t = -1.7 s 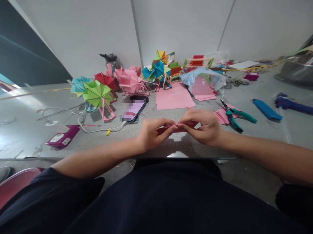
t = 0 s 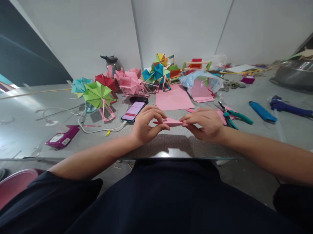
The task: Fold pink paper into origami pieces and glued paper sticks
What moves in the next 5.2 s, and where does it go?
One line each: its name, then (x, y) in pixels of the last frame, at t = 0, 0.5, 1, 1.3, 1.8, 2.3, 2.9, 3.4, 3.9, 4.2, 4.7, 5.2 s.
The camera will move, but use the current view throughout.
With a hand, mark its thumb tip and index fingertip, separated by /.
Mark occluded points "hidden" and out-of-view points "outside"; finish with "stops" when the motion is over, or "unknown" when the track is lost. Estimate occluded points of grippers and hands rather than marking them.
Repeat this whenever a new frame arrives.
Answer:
pink origami paper piece: (173, 122) (175, 127) (173, 129) (175, 130) (174, 129) (174, 127) (178, 125) (174, 124) (171, 127) (169, 130) (169, 130) (167, 130)
left hand: (174, 128)/(161, 126) (175, 127)/(173, 128) (174, 126)/(170, 130) (177, 128)/(171, 129) (177, 130)/(170, 130) (172, 126)/(167, 127) (167, 126)/(171, 125) (165, 125)/(171, 125) (170, 130)/(171, 128) (172, 133)/(169, 127) (172, 132)/(168, 125) (169, 130)/(167, 123)
right hand: (182, 125)/(184, 127) (179, 127)/(180, 130) (175, 131)/(176, 133) (178, 128)/(177, 132) (176, 129)/(176, 132) (179, 127)/(177, 127) (177, 129)/(176, 124) (178, 125)/(176, 125) (180, 125)/(184, 117) (180, 128)/(180, 122) (179, 126)/(182, 121) (178, 129)/(179, 127)

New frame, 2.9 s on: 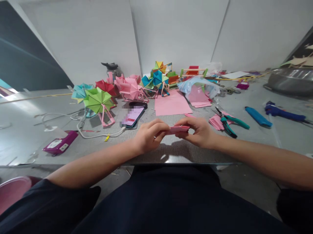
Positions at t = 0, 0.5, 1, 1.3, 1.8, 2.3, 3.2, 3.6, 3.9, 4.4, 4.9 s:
pink origami paper piece: (177, 131) (173, 130) (171, 133) (168, 136) (168, 136) (166, 136) (169, 142) (167, 144) stops
left hand: (166, 131)/(170, 130) (164, 131)/(170, 131) (169, 136)/(170, 133) (171, 138)/(168, 132) (171, 138)/(168, 130) (169, 135)/(166, 128) (172, 136)/(171, 140) (168, 137)/(170, 141) (169, 139)/(167, 142) (172, 136)/(169, 140) (171, 137)/(167, 139)
right hand: (176, 135)/(175, 130) (177, 131)/(175, 130) (179, 130)/(183, 122) (179, 134)/(179, 128) (178, 132)/(180, 127) (177, 135)/(178, 132) (178, 134)/(177, 135) (177, 138)/(175, 137) (177, 143)/(175, 139) (175, 136)/(176, 135) (174, 142)/(172, 138)

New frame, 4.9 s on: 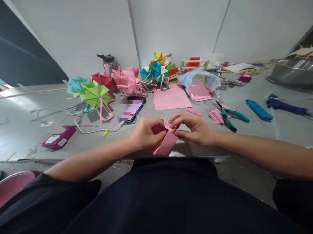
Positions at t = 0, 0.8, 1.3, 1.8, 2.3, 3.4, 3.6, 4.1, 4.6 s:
pink origami paper piece: (165, 138) (163, 135) (163, 135) (163, 135) (167, 125) stops
left hand: (170, 131)/(165, 133) (169, 133)/(166, 135) (171, 135)/(168, 133) (170, 138)/(172, 133) (166, 129)/(169, 127) stops
right hand: (173, 136)/(171, 131) (172, 133)/(172, 130) (172, 132)/(169, 133) (173, 132)/(169, 133) (176, 127)/(176, 129) (175, 125)/(175, 128) (175, 125)/(175, 128) (174, 127)/(175, 128) (174, 128)/(174, 127)

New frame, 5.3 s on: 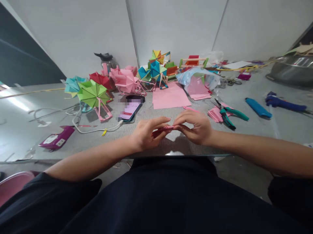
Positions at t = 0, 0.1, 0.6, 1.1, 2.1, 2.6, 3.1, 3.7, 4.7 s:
pink origami paper piece: (166, 130) (166, 129) (172, 130) (181, 138) (178, 118) (175, 119) (171, 119) (169, 119) (166, 120)
left hand: (170, 131)/(169, 121) (170, 130)/(170, 120) (169, 133)/(176, 124) (168, 128)/(170, 130) (162, 124)/(169, 125) (166, 126)/(167, 122) (167, 129)/(166, 119) (169, 131)/(167, 117) (168, 127)/(169, 120)
right hand: (173, 127)/(174, 130) (175, 124)/(177, 127) (176, 119)/(179, 123) (173, 118)/(171, 121) (182, 122)/(193, 116) (181, 124)/(188, 120) (183, 123)/(183, 119) (182, 119)/(181, 119) (179, 116)/(177, 116)

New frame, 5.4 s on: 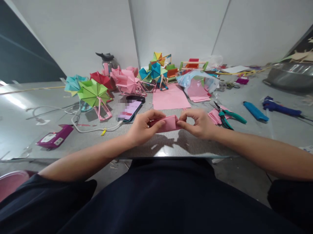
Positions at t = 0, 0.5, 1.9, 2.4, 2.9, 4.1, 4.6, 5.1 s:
pink origami paper piece: (166, 124) (171, 133) (170, 129) (169, 128) (165, 122) (166, 121) hidden hidden
stack of folded pink paper pieces: (215, 116) (215, 116) (215, 116) (212, 112) (210, 107) (171, 115) (173, 123) (174, 128)
left hand: (166, 123)/(166, 119) (171, 130)/(163, 134) (170, 127)/(163, 133) (168, 126)/(164, 131) (166, 122)/(162, 121) (172, 125)/(168, 123) (174, 131)/(173, 131) (176, 138)/(175, 128)
right hand: (175, 124)/(181, 127) (175, 127)/(188, 132) (216, 112)/(205, 109) unknown

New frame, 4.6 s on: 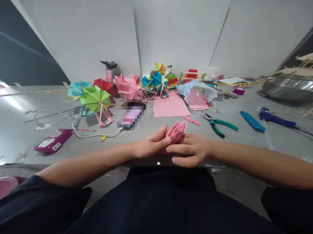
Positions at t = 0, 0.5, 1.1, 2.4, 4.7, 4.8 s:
stack of folded pink paper pieces: (176, 133) (178, 138) (171, 128) (170, 125) (175, 136) (176, 135)
left hand: (176, 140)/(174, 139) (177, 147)/(176, 137) (170, 133)/(169, 136) (172, 135)/(171, 124) (180, 149)/(177, 140) (177, 146)/(176, 144)
right hand: (178, 160)/(176, 165) (172, 146)/(171, 127) (172, 134)/(179, 124) (174, 130)/(181, 124) (174, 138)/(168, 128) (176, 140)/(169, 125)

